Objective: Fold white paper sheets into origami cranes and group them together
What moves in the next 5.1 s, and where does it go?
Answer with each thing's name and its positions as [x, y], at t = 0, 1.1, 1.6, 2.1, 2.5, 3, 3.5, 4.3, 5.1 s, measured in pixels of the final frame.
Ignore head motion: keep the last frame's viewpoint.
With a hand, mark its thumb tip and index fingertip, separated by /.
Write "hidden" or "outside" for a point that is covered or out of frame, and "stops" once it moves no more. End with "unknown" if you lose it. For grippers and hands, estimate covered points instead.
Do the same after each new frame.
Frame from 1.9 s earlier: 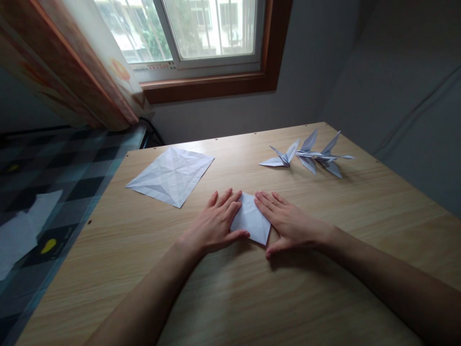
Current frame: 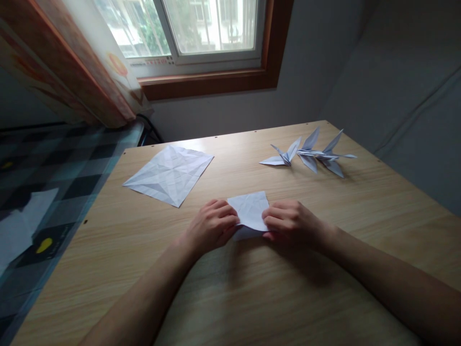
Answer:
left hand: [240, 225]/[238, 228] [241, 225]/[249, 223] [245, 224]/[243, 205] [246, 226]/[243, 203] [247, 232]/[248, 208] [251, 234]/[253, 210] [251, 233]/[256, 213] [257, 237]/[251, 205] [254, 238]/[233, 227]
right hand: [264, 233]/[273, 231] [264, 221]/[261, 222] [260, 246]/[245, 246] [277, 205]/[262, 204] [278, 209]/[264, 208] [269, 206]/[260, 205] [259, 204]/[257, 199] [265, 212]/[254, 195] [271, 216]/[267, 216]

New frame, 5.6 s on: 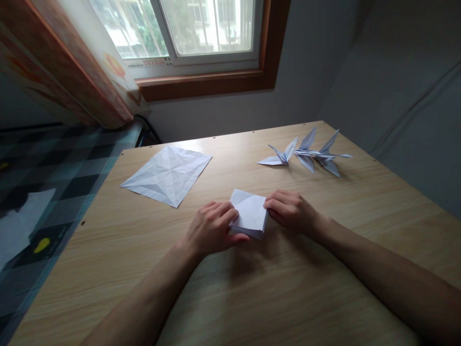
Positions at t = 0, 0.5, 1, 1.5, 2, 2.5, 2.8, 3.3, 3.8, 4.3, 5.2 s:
partly folded white origami paper: [248, 211] [247, 208] [243, 206] [246, 202] [247, 204] [245, 207] [243, 205] [241, 205] [240, 207] stops
left hand: [250, 236]/[235, 223] [235, 215]/[234, 219] [241, 222]/[237, 226] [238, 227]/[250, 224] [240, 218]/[240, 212] [240, 219]/[239, 214] [238, 215]/[240, 210] [232, 207]/[229, 177] [224, 209]/[231, 214] [227, 203]/[242, 189] [232, 205]/[228, 200]
right hand: [268, 208]/[267, 215] [271, 204]/[267, 205] [243, 233]/[236, 220] [246, 231]/[240, 213] [261, 229]/[256, 224] [265, 228]/[261, 230] [262, 230]/[254, 229] [258, 232]/[254, 233] [254, 235]/[252, 235] [254, 237]/[250, 236] [252, 241]/[246, 235]

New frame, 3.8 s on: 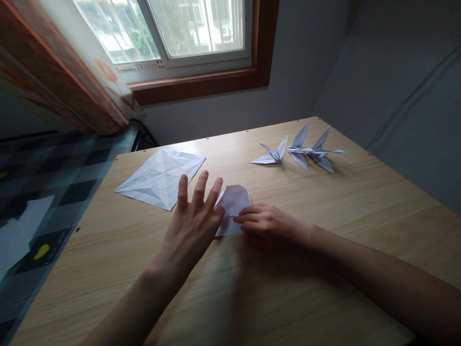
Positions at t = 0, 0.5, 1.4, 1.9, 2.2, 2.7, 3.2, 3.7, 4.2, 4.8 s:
partly folded white origami paper: [233, 209] [232, 209] [231, 211] [231, 209] [233, 210] [239, 215] [236, 216] [238, 205] [239, 203] [241, 201]
left hand: [215, 211]/[223, 216] [218, 205]/[231, 190] [224, 206]/[220, 202] [220, 209]/[220, 207] [221, 213]/[222, 212] [224, 219]/[227, 218] [221, 209]/[224, 209] [230, 222]/[232, 222] [242, 237]/[243, 222] [244, 232]/[239, 219]
right hand: [248, 236]/[246, 236] [247, 238]/[244, 237] [245, 242]/[239, 236] [245, 244]/[239, 235] [246, 244]/[244, 235] [254, 210]/[249, 206] [252, 209]/[246, 210] [257, 201]/[252, 201] [252, 198]/[249, 199] [261, 192]/[256, 182]

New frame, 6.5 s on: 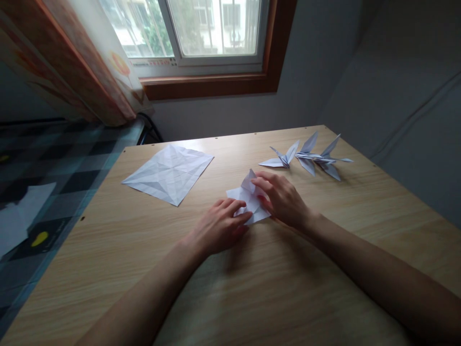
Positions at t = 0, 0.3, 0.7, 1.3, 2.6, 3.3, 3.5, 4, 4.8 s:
partly folded white origami paper: [249, 200] [247, 201] [243, 213] [246, 215] [247, 215] [252, 215] [253, 213] [253, 210] [272, 183]
left hand: [245, 225]/[252, 217] [251, 237]/[253, 220] [238, 210]/[236, 196] [236, 221]/[244, 216] [246, 231]/[242, 215] [243, 224]/[248, 208] [240, 218]/[246, 209] [239, 220]/[244, 202] [239, 218]/[234, 182]
right hand: [261, 193]/[250, 183] [259, 192]/[255, 184] [255, 203]/[247, 206] [251, 221]/[254, 220] [247, 245]/[250, 203] [258, 229]/[258, 196] [261, 224]/[261, 195] [264, 216]/[264, 206] [294, 185]/[294, 186]

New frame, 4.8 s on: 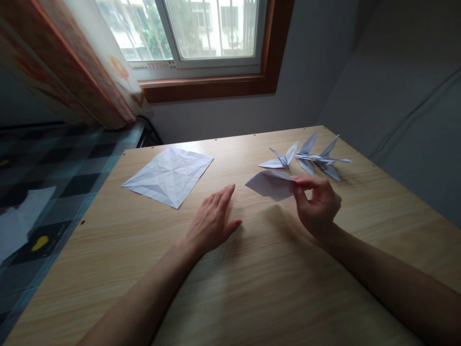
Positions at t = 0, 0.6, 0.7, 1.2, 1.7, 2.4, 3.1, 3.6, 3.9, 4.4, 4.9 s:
partly folded white origami paper: [272, 185] [247, 210] [246, 211] [248, 210] [247, 208] [244, 205] [243, 205] [245, 204] [244, 203] [243, 203] [239, 205]
left hand: [239, 220]/[234, 184] [244, 227]/[245, 204] [244, 227]/[246, 204] [246, 232]/[239, 196] [238, 224]/[236, 193] [232, 213]/[233, 189] [238, 222]/[257, 222] [230, 230]/[240, 221] [234, 219]/[234, 218] [240, 216]/[240, 212] [230, 207]/[226, 177]
right hand: [293, 186]/[294, 187] [259, 217]/[248, 201] [259, 218]/[248, 201] [256, 240]/[251, 196] [261, 225]/[250, 202] [250, 231]/[250, 222] [255, 224]/[250, 219] [255, 226]/[252, 220] [257, 228]/[256, 224] [259, 230]/[253, 225] [256, 228]/[256, 234]

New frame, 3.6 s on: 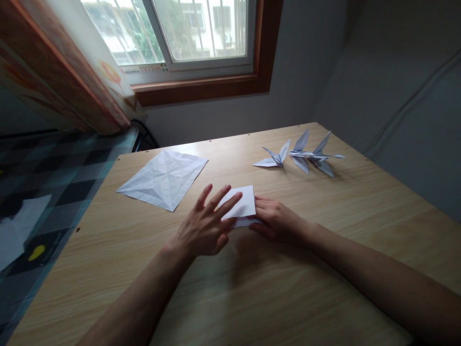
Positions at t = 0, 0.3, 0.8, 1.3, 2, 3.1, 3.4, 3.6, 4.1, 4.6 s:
partly folded white origami paper: [240, 205] [239, 203] [238, 204] [234, 206] [236, 207] [247, 200] [250, 199] [250, 201] [251, 196] [252, 195]
left hand: [226, 231]/[235, 222] [229, 220]/[229, 219] [235, 217]/[235, 212] [226, 208]/[219, 178] [225, 204]/[226, 207] [242, 226]/[244, 215] [241, 225]/[239, 221] [239, 225]/[242, 219] [236, 224]/[248, 217] [242, 232]/[248, 224]
right hand: [251, 226]/[247, 221] [253, 228]/[251, 224] [255, 229]/[248, 225] [251, 228]/[251, 234] [249, 231]/[248, 234] [252, 227]/[244, 212] [269, 210]/[259, 207] [265, 212]/[262, 212] [260, 207]/[263, 208] [259, 198]/[259, 175]

